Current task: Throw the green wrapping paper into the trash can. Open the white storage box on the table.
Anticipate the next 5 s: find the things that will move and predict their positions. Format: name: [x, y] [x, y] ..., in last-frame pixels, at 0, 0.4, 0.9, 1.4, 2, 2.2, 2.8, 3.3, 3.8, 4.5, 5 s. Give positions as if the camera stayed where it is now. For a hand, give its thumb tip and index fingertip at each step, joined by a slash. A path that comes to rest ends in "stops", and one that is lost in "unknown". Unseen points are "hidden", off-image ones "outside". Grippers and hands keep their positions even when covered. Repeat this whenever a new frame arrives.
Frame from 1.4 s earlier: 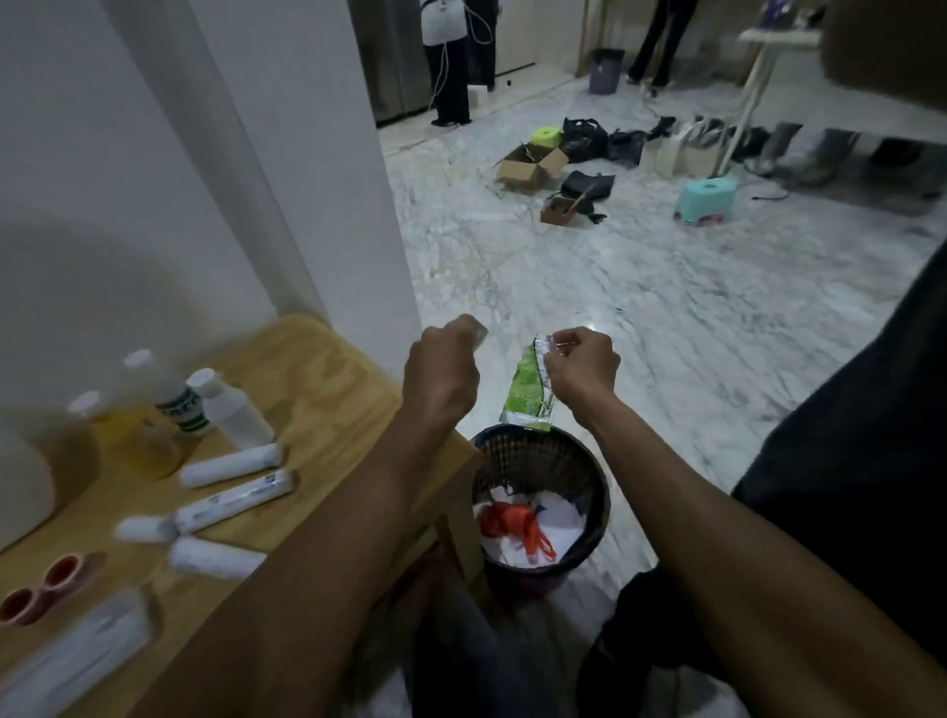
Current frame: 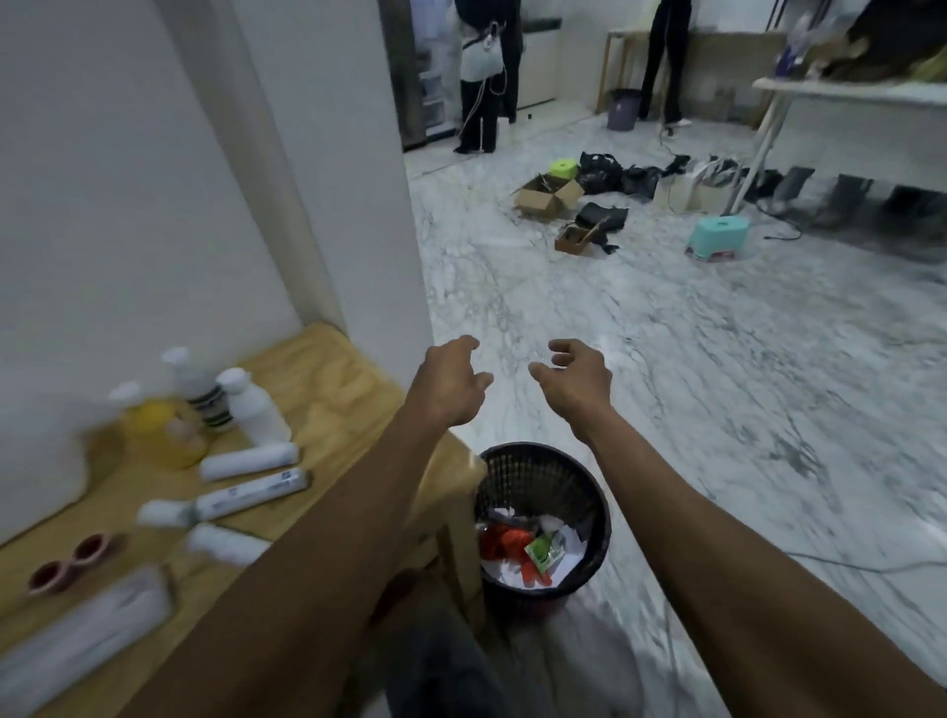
white storage box with red latch and handle: [36, 474] [36, 474] [36, 474] [36, 474] [52, 474] [50, 483] [50, 489] [43, 494] [23, 498] outside outside
left hand: [489, 372]/[472, 339] [307, 414]/[283, 370] outside outside outside outside outside outside outside outside outside
right hand: [534, 361]/[552, 344] [361, 373]/[374, 346] [87, 489]/[81, 469] outside outside outside outside outside outside outside outside

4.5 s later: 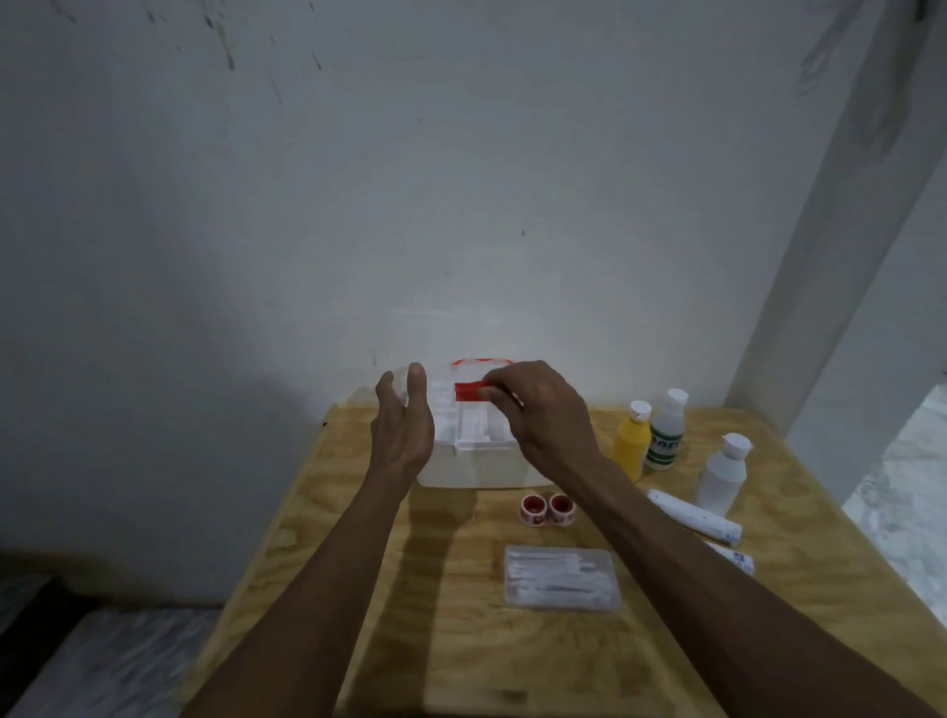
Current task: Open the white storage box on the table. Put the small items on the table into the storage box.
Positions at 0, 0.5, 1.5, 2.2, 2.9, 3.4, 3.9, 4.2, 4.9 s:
flat clear plastic case: [561, 577] [561, 577] [561, 577] [562, 595] [558, 465] [523, 420] [507, 442] stops
left hand: [414, 367]/[390, 368] [469, 398]/[429, 381] [473, 413]/[433, 386] [472, 417]/[433, 390] [475, 417]/[437, 389] [467, 401]/[443, 380] [461, 407]/[441, 382] stops
right hand: [486, 389]/[488, 384] [486, 272]/[492, 269] [501, 273]/[511, 253] [528, 612]/[512, 537] [520, 436]/[536, 384] [497, 384]/[525, 363] [502, 435]/[511, 411] [500, 427]/[513, 415] [493, 385]/[499, 401]

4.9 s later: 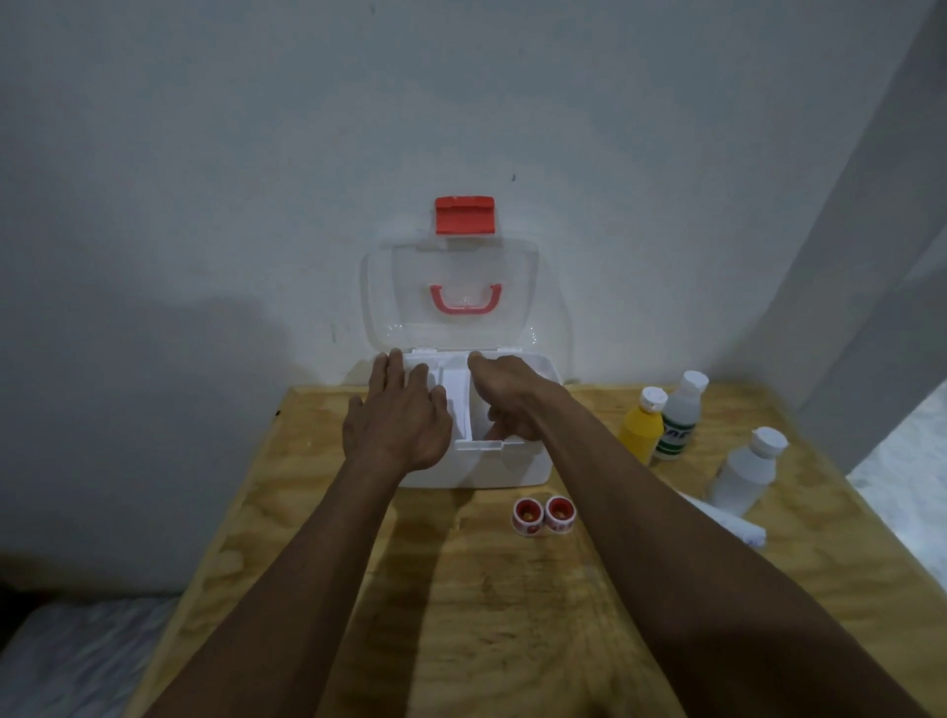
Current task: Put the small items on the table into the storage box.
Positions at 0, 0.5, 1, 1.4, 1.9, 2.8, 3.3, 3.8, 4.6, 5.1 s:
flat clear plastic case: [493, 425] [503, 426] [515, 428] [526, 430] hidden hidden hidden hidden hidden hidden
red and white tape roll: [528, 515] [528, 515] [528, 515] [528, 515] [530, 512] [383, 392] [389, 375] [397, 387] stops
red and white tape roll: [561, 514] [561, 514] [561, 514] [561, 514] [558, 511] [465, 377] [418, 361] [422, 380] stops
long white bandage roll: [758, 593] [758, 593] [758, 593] [758, 593] [758, 593] [758, 593] [758, 593] [758, 593] [758, 593] [715, 572]
left hand: [439, 389]/[420, 359] [437, 388]/[419, 360] [438, 388]/[420, 360] [453, 375]/[430, 348] [550, 535]/[548, 520] [391, 395]/[382, 397] [399, 378]/[391, 370] [397, 388]/[396, 377] [526, 463]/[518, 433] [633, 544]/[649, 523]
right hand: [477, 357]/[484, 374] [454, 350]/[459, 375] [471, 345]/[480, 370] [547, 360]/[546, 384] [567, 512]/[561, 498] [456, 375]/[458, 373] [409, 362]/[413, 355] [419, 373]/[417, 363] [609, 435]/[600, 418] [706, 548]/[691, 517]

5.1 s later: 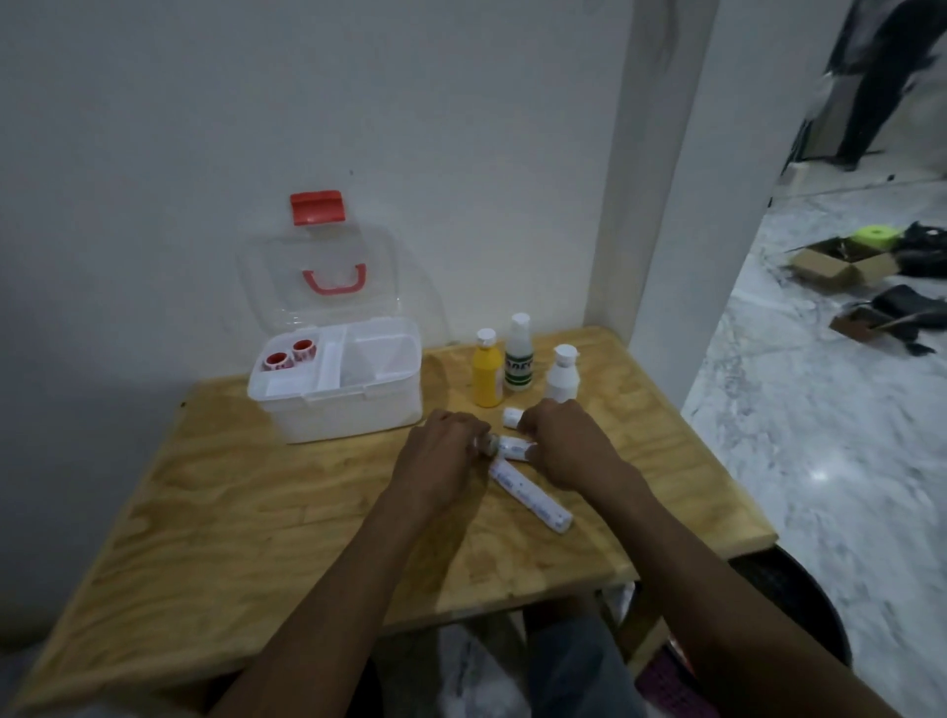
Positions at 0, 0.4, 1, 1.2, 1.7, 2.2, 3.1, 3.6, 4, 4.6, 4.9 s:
short white bandage roll: [487, 443] [470, 448] [268, 377] [269, 367] [294, 376] [293, 375] [284, 383] stops
long white bandage roll: [513, 417] [513, 417] [513, 417] [513, 417] [513, 417] [513, 417] [516, 418] [506, 429] [427, 367] [373, 335] [376, 354]
long white bandage roll: [516, 449] [514, 437] [338, 347] [314, 337] [316, 368] [328, 356] stops
long white bandage roll: [530, 494] [530, 494] hidden hidden hidden hidden [538, 500] [503, 490] [375, 386] [339, 339] [354, 358]
left hand: [476, 450]/[490, 433] [470, 453]/[473, 445] [274, 379]/[263, 370] [271, 371]/[263, 357] [290, 371]/[285, 359] [292, 370]/[283, 356] [520, 488]/[524, 480] [488, 492]/[498, 477] [375, 407]/[355, 336] [354, 339]/[336, 314] [362, 360]/[355, 337]
right hand: [530, 443]/[523, 424] [520, 436]/[518, 416] [329, 336]/[359, 316] [311, 326]/[334, 315] [320, 347]/[329, 333] [327, 344]/[341, 330] [523, 412]/[522, 397] [502, 423]/[506, 408] [424, 351]/[417, 304] [376, 326]/[369, 309] [384, 365]/[371, 347]

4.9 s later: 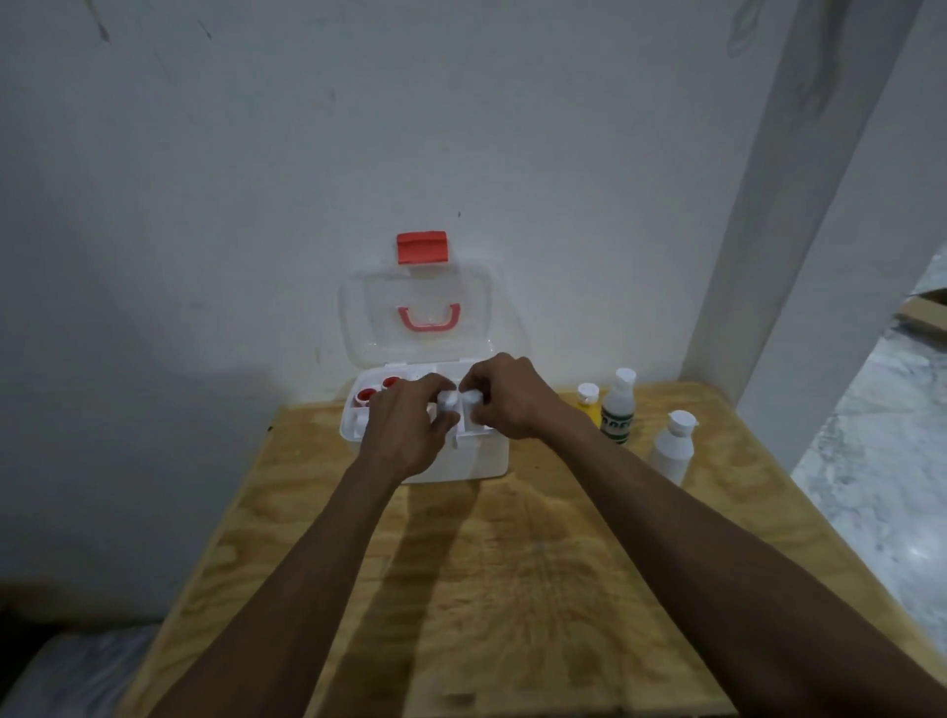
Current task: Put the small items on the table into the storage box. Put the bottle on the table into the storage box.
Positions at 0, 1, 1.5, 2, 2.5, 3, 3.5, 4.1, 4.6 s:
long white bandage roll: [473, 404] [473, 425] stops
long white bandage roll: [448, 404] [451, 425] stops
yellow bottle: [587, 407] [587, 407] [587, 407] [595, 430] [597, 431] [468, 360] [451, 384] [453, 402] [454, 401]
plain white bottle: [672, 447] [672, 447] [672, 447] [677, 458] [679, 459] [541, 360] [486, 386] [487, 401] [490, 403]
left hand: [457, 408]/[451, 383] [447, 415]/[449, 399] [523, 381]/[522, 348] [606, 414]/[596, 374] [604, 412]/[604, 395] [462, 326]/[461, 301] [454, 357]/[451, 335] [452, 391]/[456, 366] [451, 393]/[456, 359]
right hand: [479, 415]/[465, 394] [484, 417]/[462, 394] [587, 354]/[570, 335] [663, 430]/[670, 400] [666, 437]/[670, 412] [531, 338]/[539, 303] [471, 370]/[478, 343] [477, 398]/[482, 365] [478, 392]/[483, 354]

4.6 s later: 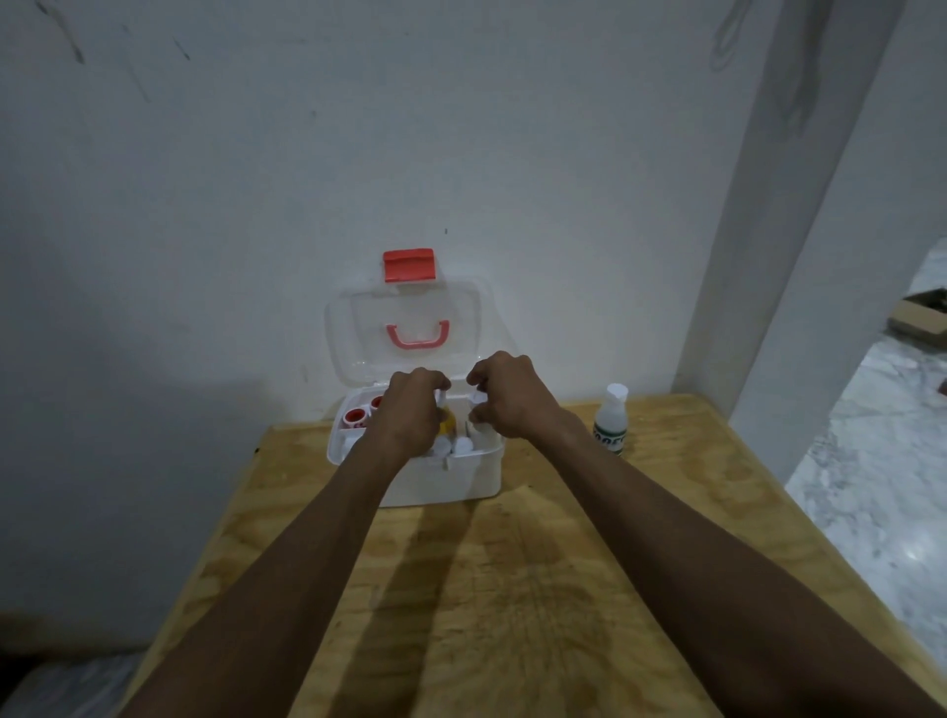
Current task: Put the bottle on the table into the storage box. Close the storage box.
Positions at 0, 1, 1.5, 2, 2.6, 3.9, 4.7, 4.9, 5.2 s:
white bottle with green label: [611, 420] [549, 380] [463, 374] [468, 413] stops
left hand: [441, 413]/[445, 378] [405, 415]/[385, 399] [398, 410]/[374, 389] [399, 415]/[372, 389] [398, 413]/[371, 390] [349, 404]/[370, 411] [407, 465]/[375, 407] stops
right hand: [468, 411]/[472, 372] [551, 338]/[549, 318] [454, 334]/[450, 318] [454, 388]/[451, 355] [439, 284]/[445, 263] [429, 431]/[425, 417] [421, 461]/[449, 394] stops

